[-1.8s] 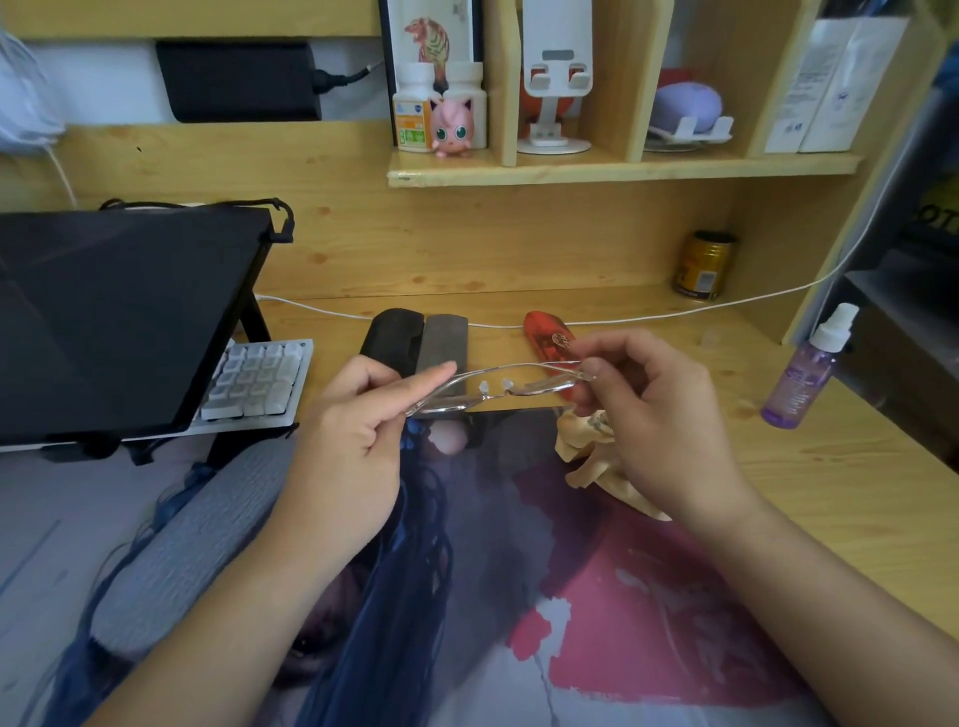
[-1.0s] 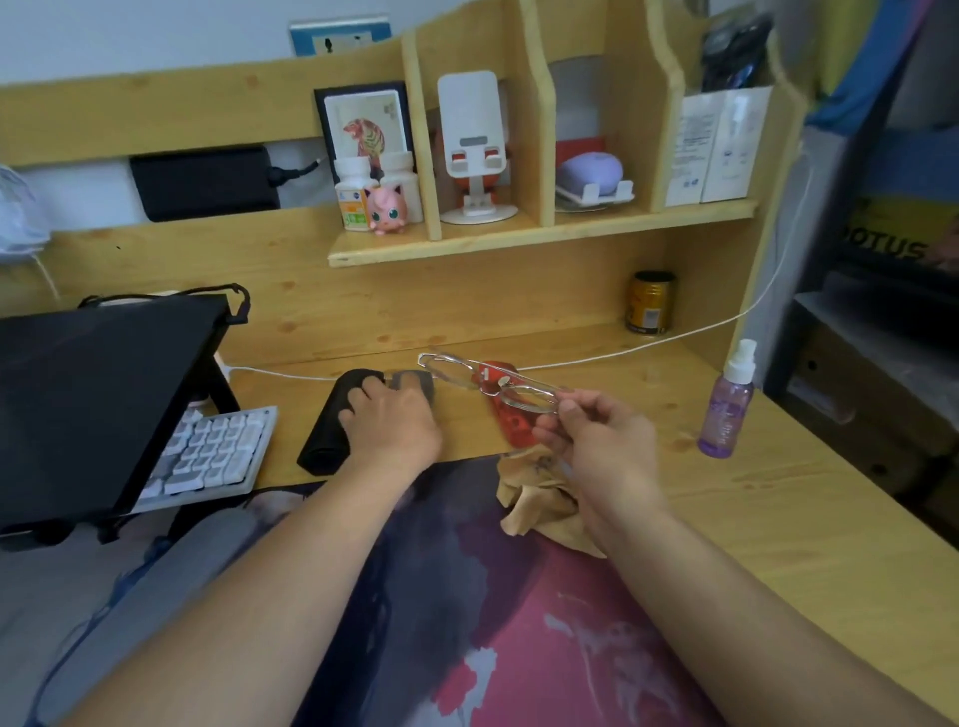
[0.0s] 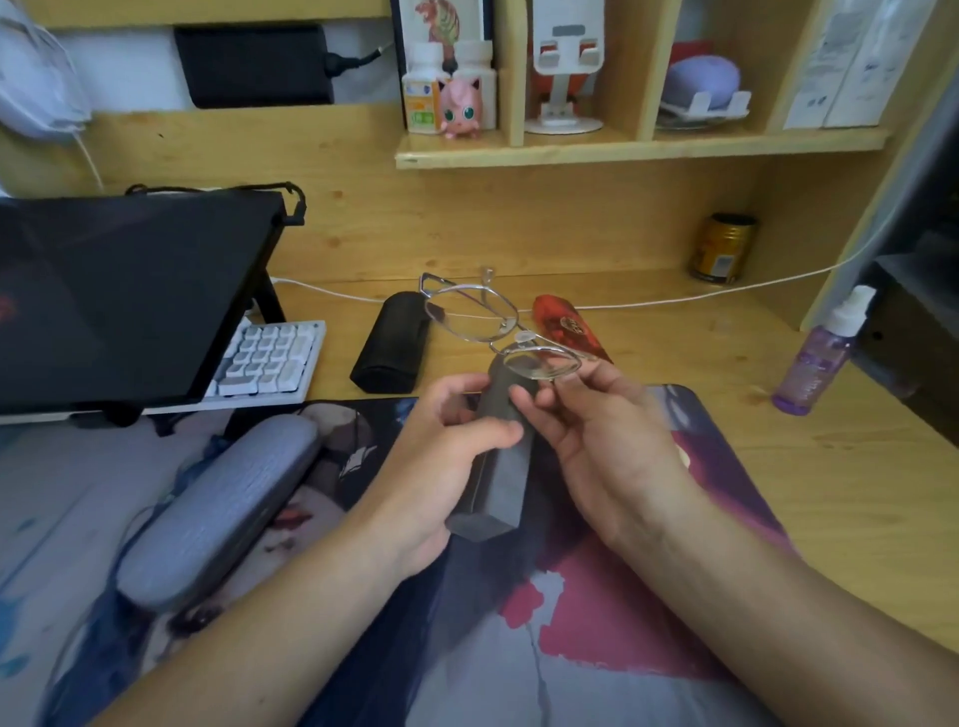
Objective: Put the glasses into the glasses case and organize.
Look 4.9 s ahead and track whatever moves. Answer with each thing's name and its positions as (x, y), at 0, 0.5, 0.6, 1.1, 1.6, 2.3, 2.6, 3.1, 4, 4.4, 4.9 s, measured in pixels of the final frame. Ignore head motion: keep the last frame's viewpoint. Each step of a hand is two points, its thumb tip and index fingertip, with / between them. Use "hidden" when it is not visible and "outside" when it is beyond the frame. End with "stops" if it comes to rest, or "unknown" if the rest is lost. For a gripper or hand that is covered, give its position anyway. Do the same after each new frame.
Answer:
silver wire-frame glasses: (505, 333) (514, 335) (510, 334) (513, 332) (527, 406) (537, 404) (568, 355) (540, 340) (543, 355) (537, 336) (568, 336)
gray rectangular glasses case: (498, 450) (474, 426) (468, 425) (457, 420) (497, 484) (498, 486) (480, 452) (438, 385) (413, 390) (389, 385) (388, 465)
bright yellow cloth: hidden (488, 401) (484, 400) (477, 401) (487, 422) (502, 454) (503, 434) (438, 378) (496, 441) stops
left hand: (530, 430)/(505, 378) (438, 385)/(474, 356) (427, 377)/(462, 358) (423, 361)/(481, 361) (475, 400)/(542, 445) (495, 463)/(550, 435) (473, 406)/(521, 398) (440, 370)/(437, 349) (412, 362)/(435, 347) (375, 343)/(400, 340) (327, 441)/(357, 429)
right hand: (545, 376)/(546, 371) (558, 388)/(560, 377) (557, 388)/(556, 377) (570, 369)/(558, 360) (591, 319)/(581, 325) (600, 324)/(588, 328) (650, 306)/(632, 300) (628, 343)/(617, 333) (632, 314)/(617, 305) (642, 311)/(625, 299) (662, 331)/(645, 318)

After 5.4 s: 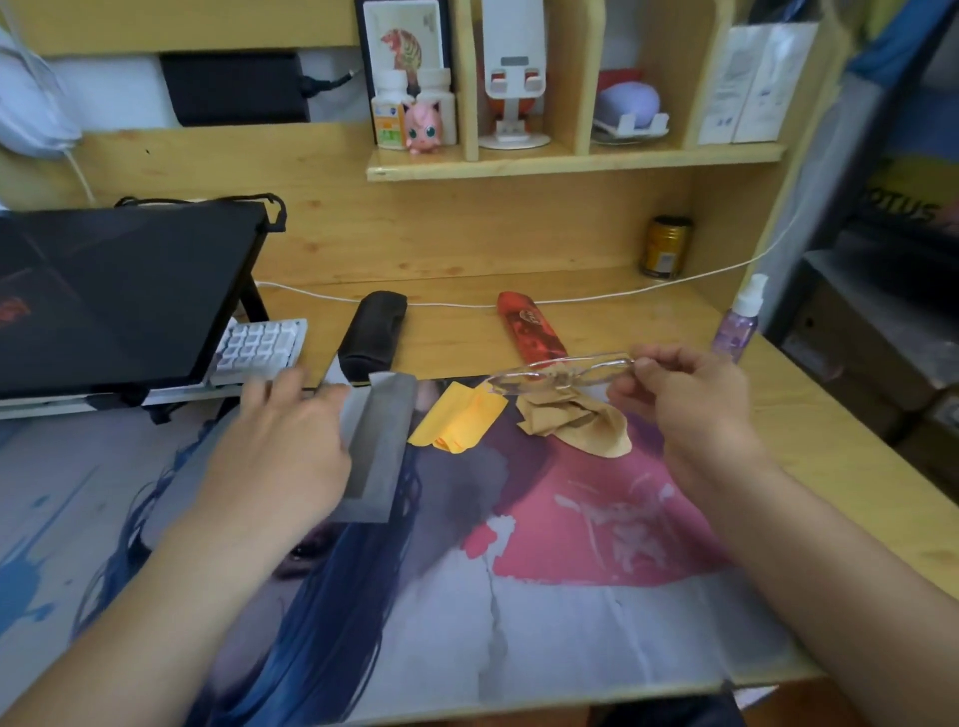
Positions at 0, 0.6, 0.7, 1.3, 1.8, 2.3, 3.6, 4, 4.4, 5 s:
silver wire-frame glasses: (562, 373) (529, 494) (528, 502) stops
gray rectangular glasses case: (375, 447) (355, 465) (355, 465) (355, 465) (355, 465) (355, 465) (355, 465) (355, 465) (337, 431) (392, 422)
bright yellow cloth: (458, 417) (457, 387) (445, 368) (399, 357) (411, 376) (406, 361) (365, 444) (363, 447) (367, 427) (437, 421)
left hand: (319, 429)/(337, 387) (450, 374)/(424, 399) (432, 351)/(405, 387) (392, 357)/(396, 365) (416, 340)/(413, 373) (333, 320)/(367, 329) (342, 465)/(355, 469) (336, 475)/(310, 510) (378, 499)/(350, 467) (376, 458)/(394, 442)
right hand: (642, 364)/(632, 356) (605, 465)/(606, 483) (624, 431)/(624, 461) (392, 327)/(386, 355) (416, 327)/(418, 358) (470, 305)/(445, 332) (375, 396)/(379, 407) (390, 391)/(396, 400) (405, 395)/(398, 411) (487, 421)/(495, 425)

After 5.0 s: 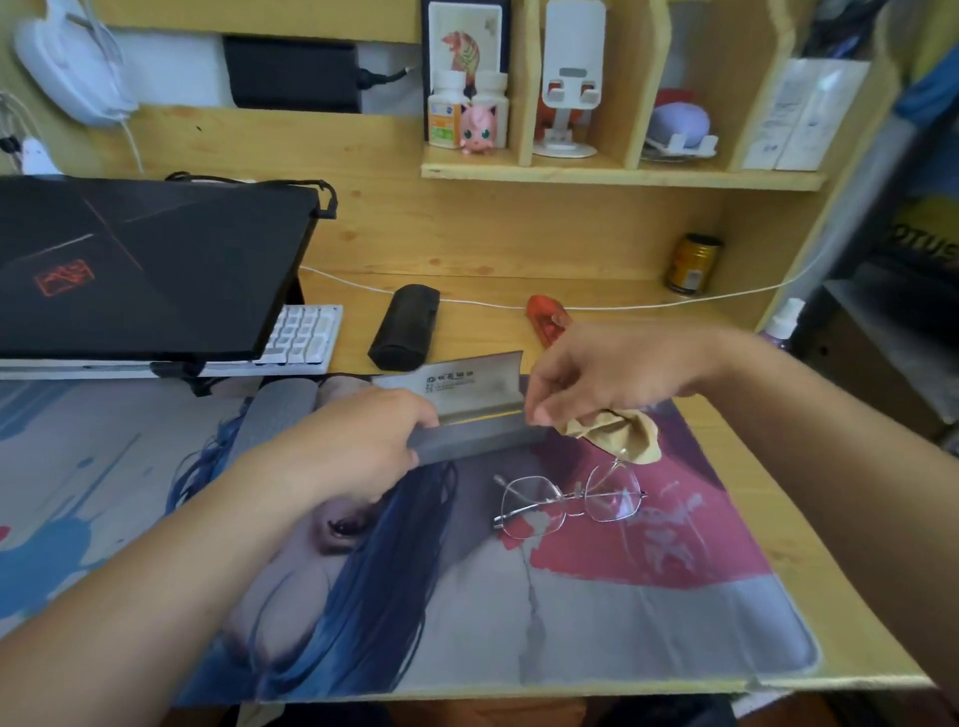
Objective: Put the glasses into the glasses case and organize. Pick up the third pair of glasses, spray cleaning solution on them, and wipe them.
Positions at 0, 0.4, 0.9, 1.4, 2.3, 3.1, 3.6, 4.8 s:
silver wire-frame glasses: (571, 499) (554, 503) (549, 458) (482, 340) (461, 410) hidden hidden hidden
gray rectangular glasses case: (465, 411) (459, 421) (459, 421) (459, 421) (462, 421) (481, 422) (416, 465) (353, 414)
left hand: (418, 446)/(434, 432) (480, 561)/(471, 518) (478, 472)/(473, 413) (468, 361)/(471, 356) (449, 367)/(416, 406) (447, 452)/(450, 398) (320, 441)/(314, 406) (472, 354)/(489, 332)
right hand: (532, 419)/(538, 423) (569, 545)/(553, 498) (534, 461)/(533, 447) (464, 340)/(472, 330) (468, 367)/(483, 409) (542, 334)/(519, 356) (478, 436)/(416, 404) (545, 334)/(561, 345)

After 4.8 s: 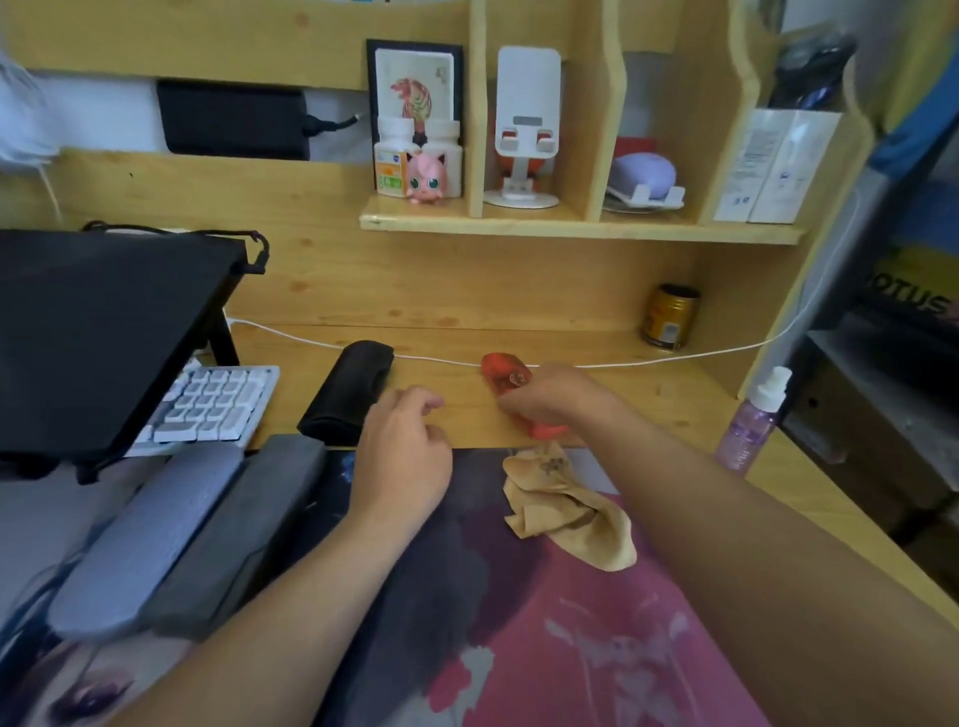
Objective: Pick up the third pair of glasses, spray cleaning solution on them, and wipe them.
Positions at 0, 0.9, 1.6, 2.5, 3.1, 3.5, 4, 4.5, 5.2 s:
red patterned glasses case: (518, 393) (428, 474) (433, 488) (395, 468) (413, 465) stops
brown-framed glasses: hidden hidden (447, 476) (520, 421) (491, 457) (470, 425) (491, 435) (470, 438) (459, 410)
purple spray bottle: (749, 429) (749, 429) (749, 429) (749, 429) (749, 429) (749, 429) (750, 419) (751, 405) (498, 531)
left hand: (419, 428)/(440, 400) (443, 415)/(460, 432) (435, 409)/(456, 434) (412, 385)/(420, 363) (424, 443)/(447, 441) (394, 394)/(408, 374) (410, 406)/(427, 386) (394, 398)/(404, 377) (367, 386)/(374, 378)
right hand: (506, 401)/(525, 412) (454, 466)/(420, 444) (454, 486)/(482, 505) (545, 429)/(562, 448) (538, 427)/(550, 440) (565, 388)/(562, 418) (784, 357)/(828, 338) (794, 331)/(794, 317) (488, 378)/(463, 503)

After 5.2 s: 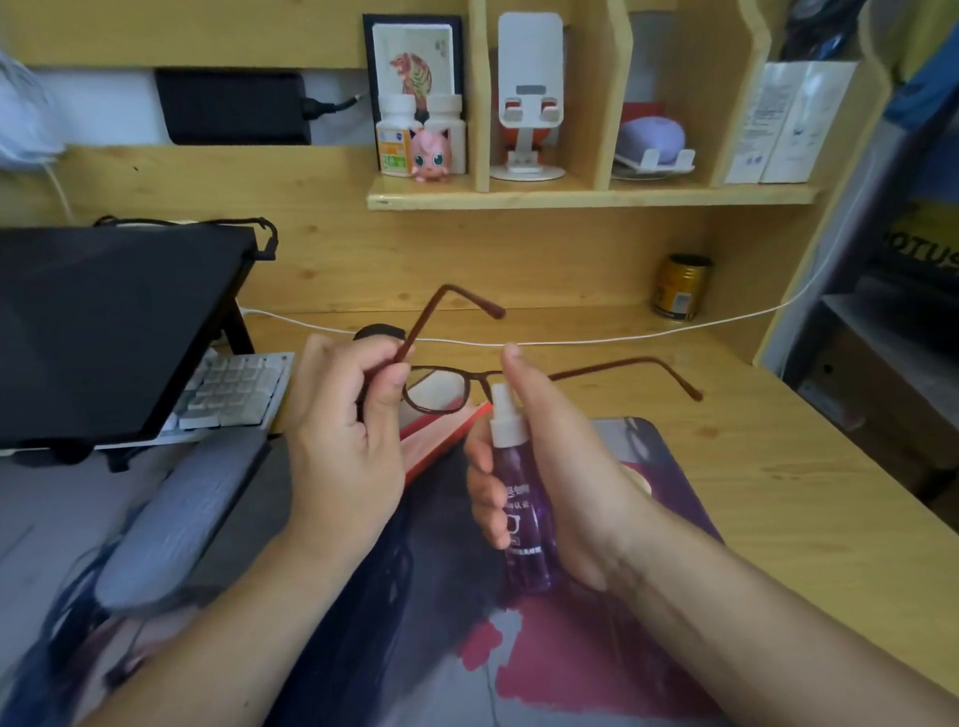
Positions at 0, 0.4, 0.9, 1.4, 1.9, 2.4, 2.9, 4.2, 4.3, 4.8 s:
brown-framed glasses: (477, 381) (480, 381) (463, 378) (456, 375) (480, 383) (484, 384) (466, 377) (495, 350) (495, 353) (517, 423)
purple spray bottle: (521, 495) (524, 482) (524, 486) (487, 490) (518, 485) (539, 466) (591, 457) (585, 395) (589, 390) (759, 368)
left hand: (385, 361)/(391, 353) (392, 362)/(395, 356) (379, 363)/(392, 349) (372, 363)/(383, 352) (395, 366)/(401, 354) (398, 366)/(404, 356) (388, 362)/(390, 352) (425, 387)/(429, 377) (423, 388)/(428, 378) (439, 378)/(460, 372)
right hand: (505, 346)/(487, 469) (509, 332)/(492, 448) (507, 392)/(473, 417) (481, 417)/(457, 466) (482, 373)/(479, 461) (515, 343)/(507, 452) (564, 335)/(562, 429) (605, 334)/(585, 415) (611, 328)/(582, 417) (732, 334)/(732, 360)

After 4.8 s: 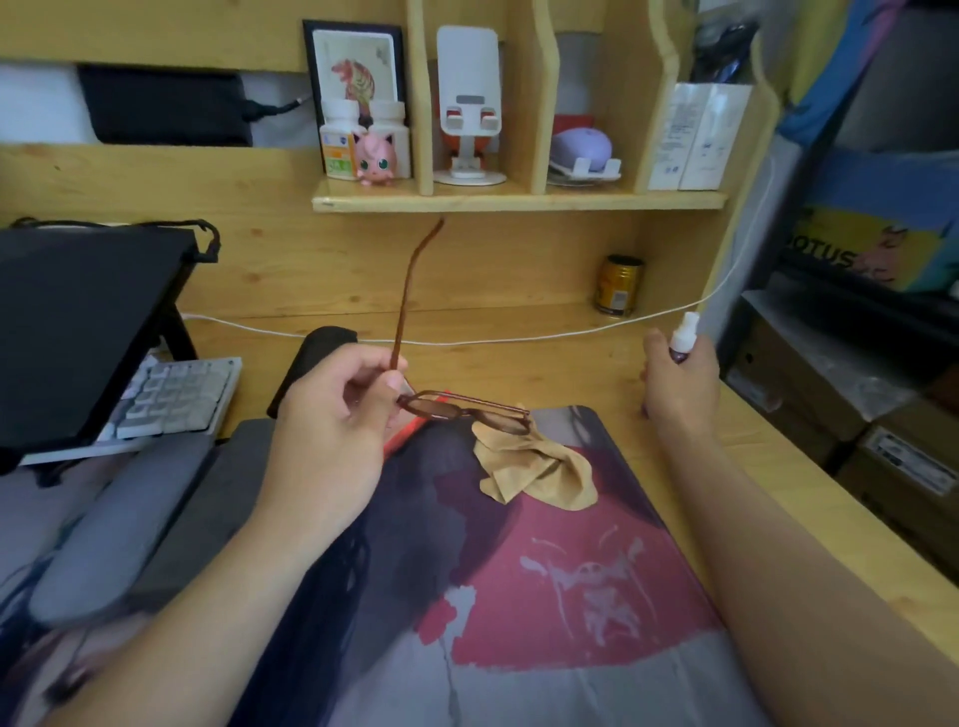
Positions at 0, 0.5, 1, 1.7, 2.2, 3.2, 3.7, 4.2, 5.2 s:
brown-framed glasses: (465, 411) (443, 384) (450, 419) (471, 480) (479, 503) (434, 417) (444, 434) (451, 450) (446, 447)
tan cleaning cloth: (530, 466) (534, 464) (532, 462) (581, 444) (575, 450) (476, 479) (483, 523) (492, 546) (487, 562)
left hand: (388, 372)/(408, 365) (491, 305)/(513, 316) (415, 337)/(440, 328) (414, 405)/(431, 398) (424, 425)/(442, 420) (343, 362)/(354, 352) (356, 374)/(368, 362) (372, 378)/(384, 370) (366, 375)/(378, 368)
right hand: (657, 324)/(658, 348) (517, 402)/(517, 415) (527, 420)/(529, 432) (573, 337)/(580, 356) (538, 533)/(540, 521) (487, 383)/(495, 439) (477, 471)/(451, 493) (488, 520)/(476, 504) (448, 507)/(458, 505)

